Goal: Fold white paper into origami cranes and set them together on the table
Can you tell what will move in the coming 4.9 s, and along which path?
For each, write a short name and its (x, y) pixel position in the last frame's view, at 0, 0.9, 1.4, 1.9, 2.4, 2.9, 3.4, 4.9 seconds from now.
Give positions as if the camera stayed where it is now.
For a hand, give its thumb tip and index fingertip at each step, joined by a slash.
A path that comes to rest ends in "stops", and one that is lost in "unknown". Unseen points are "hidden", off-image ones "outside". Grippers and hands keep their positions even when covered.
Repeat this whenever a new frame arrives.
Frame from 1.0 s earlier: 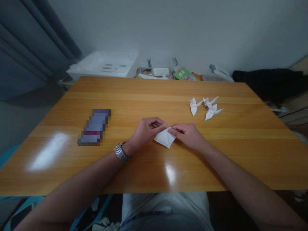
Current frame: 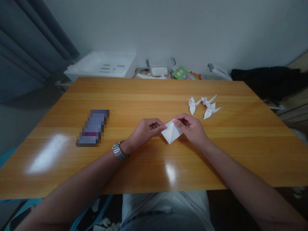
white folded paper square: (172, 132) (169, 126) (170, 130) (165, 123) stops
left hand: (167, 128)/(164, 130) (160, 123)/(161, 118) (164, 136)/(170, 128) (163, 134)/(165, 124) (162, 138)/(167, 127) (164, 141)/(170, 131) (163, 134)/(167, 127) (161, 127)/(162, 125)
right hand: (174, 121)/(174, 123) (173, 123)/(169, 120) (172, 125)/(168, 122) (170, 130)/(165, 126) stops

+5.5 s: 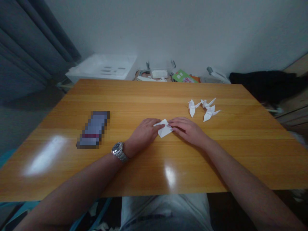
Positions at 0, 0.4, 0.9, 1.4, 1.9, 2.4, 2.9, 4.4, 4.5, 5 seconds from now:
white folded paper square: (165, 128) (164, 129) (163, 129) (165, 131) (167, 132) stops
left hand: (159, 131)/(165, 125) (164, 136)/(165, 126) (164, 132)/(165, 127) (162, 132)/(166, 128) (166, 137)/(167, 130) (164, 140)/(170, 133) (164, 145)/(170, 138) (162, 145)/(172, 143) (161, 145)/(171, 143) (163, 147)/(172, 140)
right hand: (173, 129)/(166, 127) (172, 134)/(167, 132) (171, 133)/(166, 131) (173, 131)/(170, 132) (173, 130)/(171, 131) (171, 129)/(171, 129) (171, 127)/(173, 129) (172, 127)/(174, 129) stops

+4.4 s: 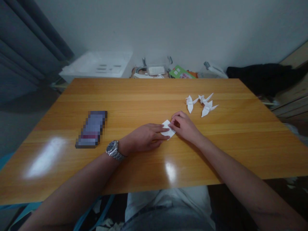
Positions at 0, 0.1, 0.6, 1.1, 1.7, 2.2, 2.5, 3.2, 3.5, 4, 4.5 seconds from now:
left hand: (161, 142)/(170, 140) (160, 142)/(170, 140) (162, 144)/(171, 137) (161, 143)/(170, 137) (161, 146)/(171, 139) (160, 147)/(170, 140) (160, 147)/(170, 140) (161, 147)/(170, 140) (161, 147)/(170, 140) (161, 148)/(171, 140) (164, 146)/(172, 132)
right hand: (170, 124)/(172, 126) (170, 124)/(172, 125) (170, 125)/(172, 123) (170, 125)/(172, 122) (171, 126)/(172, 123) (172, 123)/(171, 123) (174, 123)/(172, 123) (168, 131)/(171, 122) (171, 127)/(171, 122) (172, 125)/(171, 122) (171, 127)/(165, 123)

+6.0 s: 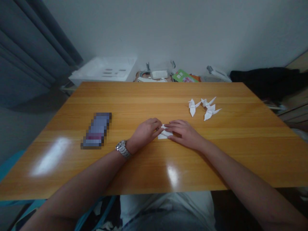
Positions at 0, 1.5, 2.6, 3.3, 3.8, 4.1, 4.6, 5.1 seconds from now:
left hand: (164, 129)/(162, 129) (164, 129)/(164, 127) (171, 144)/(170, 132) (171, 145)/(171, 131) (171, 145)/(171, 133) (171, 144)/(173, 131) (172, 145)/(172, 133) (172, 145)/(172, 134)
right hand: (169, 137)/(164, 131) (171, 134)/(165, 133) (177, 128)/(172, 124) stops

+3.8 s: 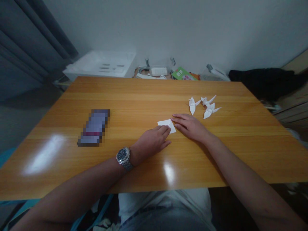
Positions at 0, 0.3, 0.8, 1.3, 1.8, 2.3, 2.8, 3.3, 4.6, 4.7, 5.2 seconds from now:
right hand: (176, 125)/(171, 120) (175, 127)/(170, 121) (176, 124)/(170, 120) (177, 125)/(171, 120) (176, 125)/(170, 120) (175, 129)/(168, 123) (176, 127)/(168, 123) (177, 126)/(169, 120) (174, 131)/(166, 120) stops

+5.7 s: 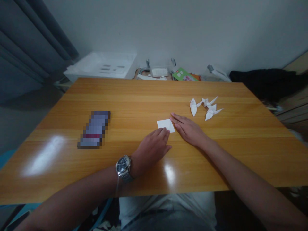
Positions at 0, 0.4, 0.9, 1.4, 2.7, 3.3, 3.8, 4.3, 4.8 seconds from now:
left hand: (170, 146)/(170, 132) (168, 144)/(169, 131) (166, 142)/(169, 131) (168, 143)/(169, 131) (166, 138)/(167, 126) (165, 131)/(165, 128) (165, 131)/(164, 129) (165, 126)/(166, 115) (168, 139)/(173, 128)
right hand: (176, 126)/(169, 117) (174, 133)/(167, 123) (177, 124)/(172, 116) (173, 133)/(167, 121) (174, 130)/(169, 120) (171, 136)/(167, 128) (171, 135)/(167, 129) (175, 123)/(174, 122) (175, 125)/(173, 124)

